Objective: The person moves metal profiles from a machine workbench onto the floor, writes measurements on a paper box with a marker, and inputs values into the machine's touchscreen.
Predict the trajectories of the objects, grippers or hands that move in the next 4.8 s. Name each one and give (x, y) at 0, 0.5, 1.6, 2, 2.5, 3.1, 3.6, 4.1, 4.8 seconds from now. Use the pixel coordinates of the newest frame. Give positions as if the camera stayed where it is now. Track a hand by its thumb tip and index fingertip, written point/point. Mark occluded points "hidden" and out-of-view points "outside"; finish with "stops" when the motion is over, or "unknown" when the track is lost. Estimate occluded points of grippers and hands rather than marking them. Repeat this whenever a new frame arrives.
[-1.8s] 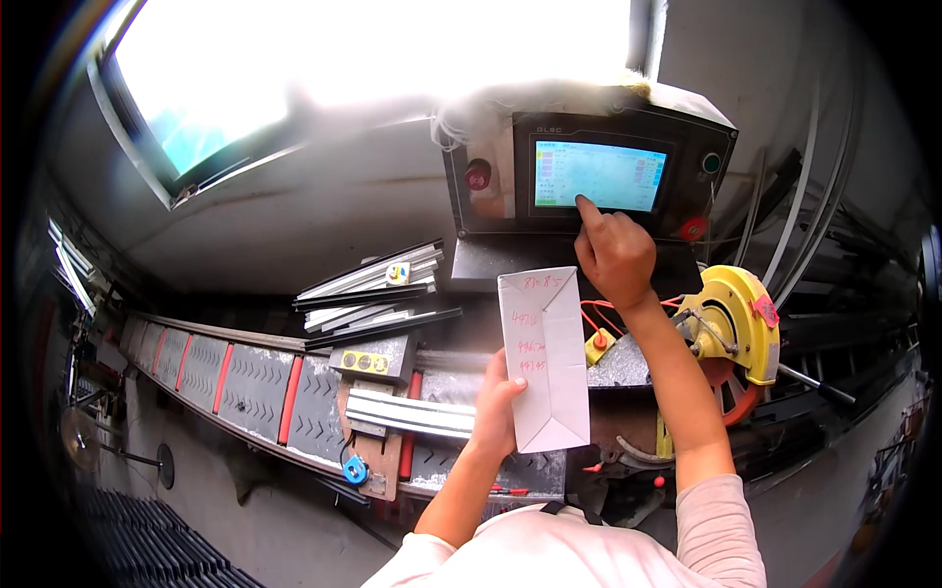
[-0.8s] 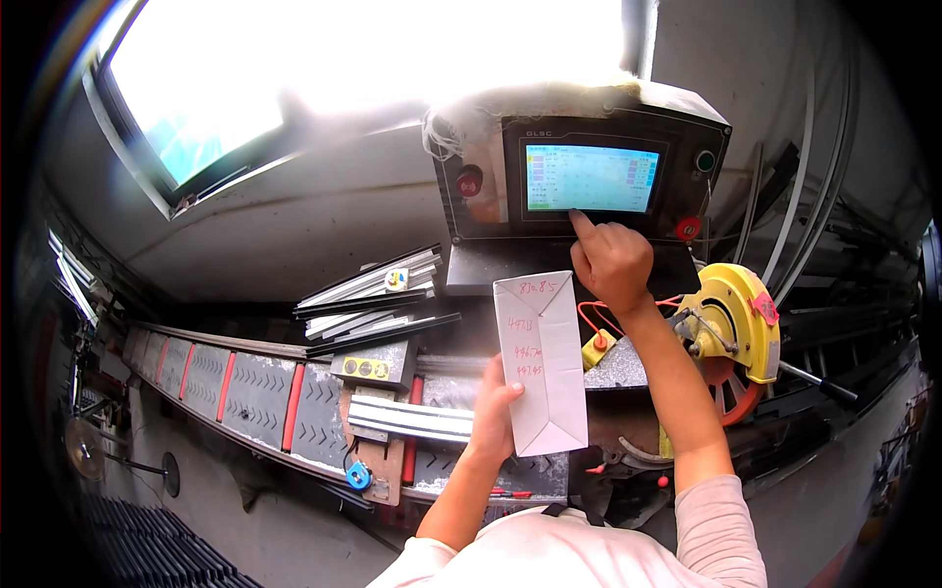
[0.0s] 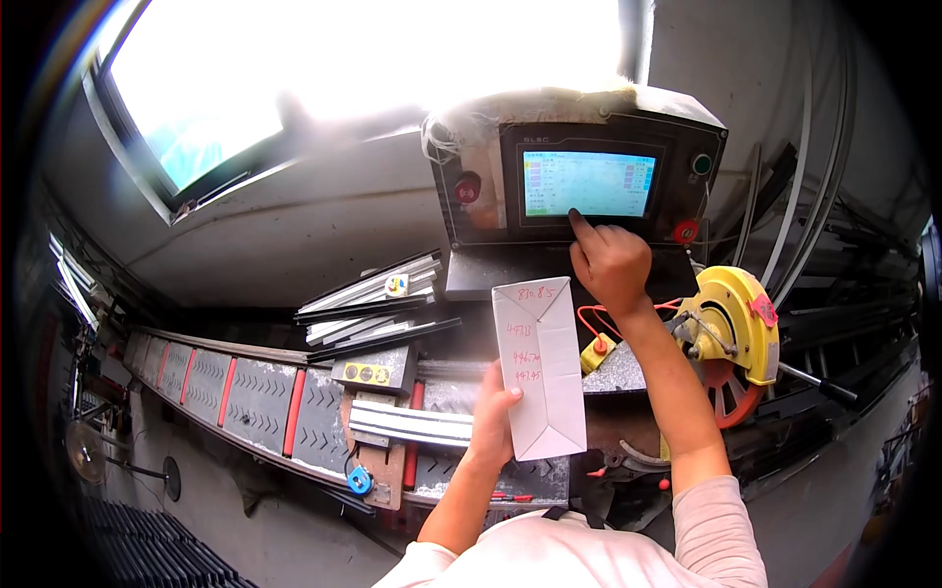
right hand: (586, 237)/(576, 213) (613, 240)/(603, 219) (620, 237)/(612, 213) (622, 224)/(623, 192) (628, 211)/(641, 173) (582, 228)/(569, 191) (581, 236)/(563, 199) (587, 236)/(572, 205) (604, 233)/(596, 209)

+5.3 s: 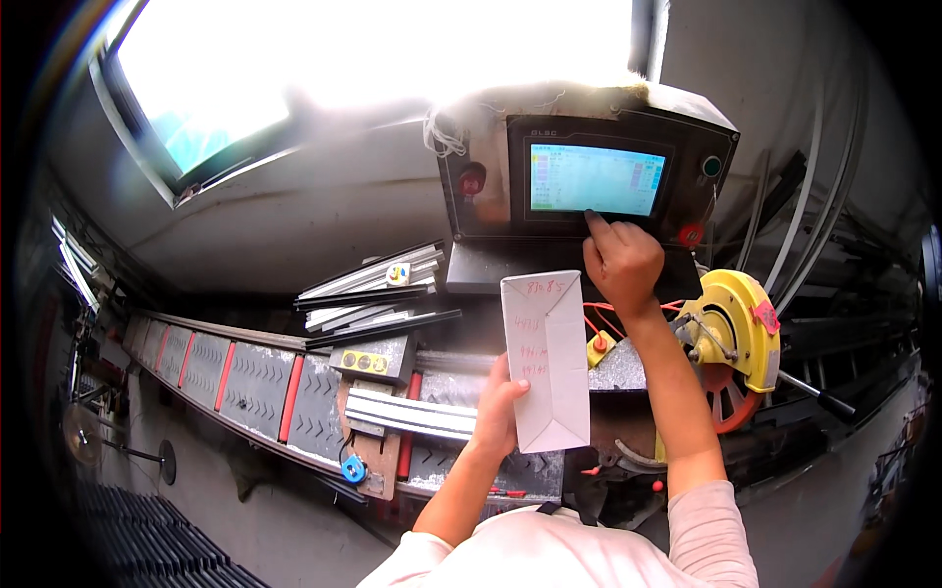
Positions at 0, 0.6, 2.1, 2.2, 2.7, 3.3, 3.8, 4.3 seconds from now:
right hand: (598, 233)/(590, 213) (590, 237)/(578, 211) (585, 232)/(569, 191) (585, 232)/(568, 191) (590, 237)/(577, 204) (590, 237)/(577, 206) (587, 233)/(572, 196) (585, 237)/(574, 207)

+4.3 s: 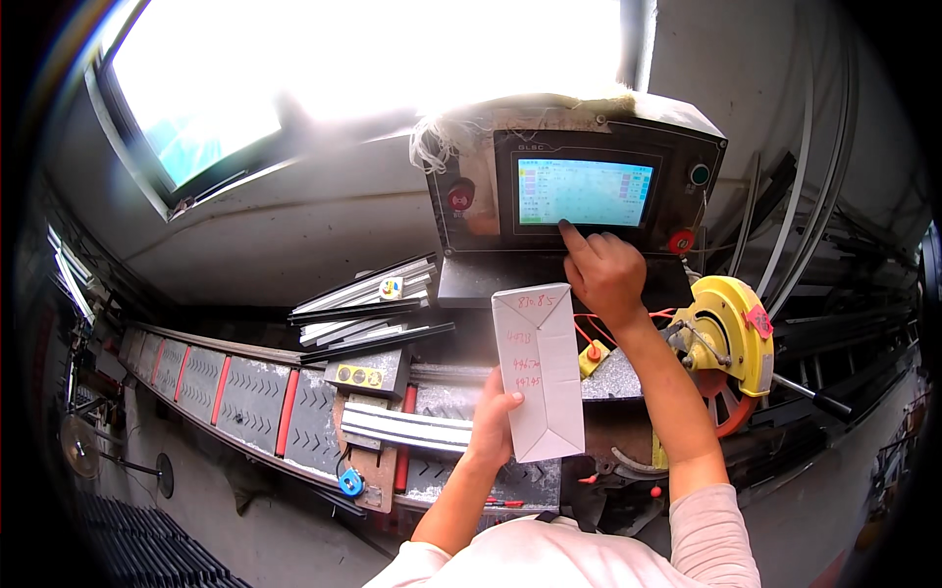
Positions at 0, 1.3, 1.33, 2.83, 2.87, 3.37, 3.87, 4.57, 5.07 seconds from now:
white paper box with red writing: hidden (543, 373) (542, 373) (371, 491) (371, 490) (337, 444) (371, 422) stops
right hand: (576, 249)/(563, 220) (612, 255)/(605, 234) (612, 254)/(605, 234) (535, 459)/(520, 449) (521, 482)/(506, 473) (514, 510)/(506, 500) (508, 523)/(505, 511) (516, 504)/(512, 496) (509, 510)/(506, 502)

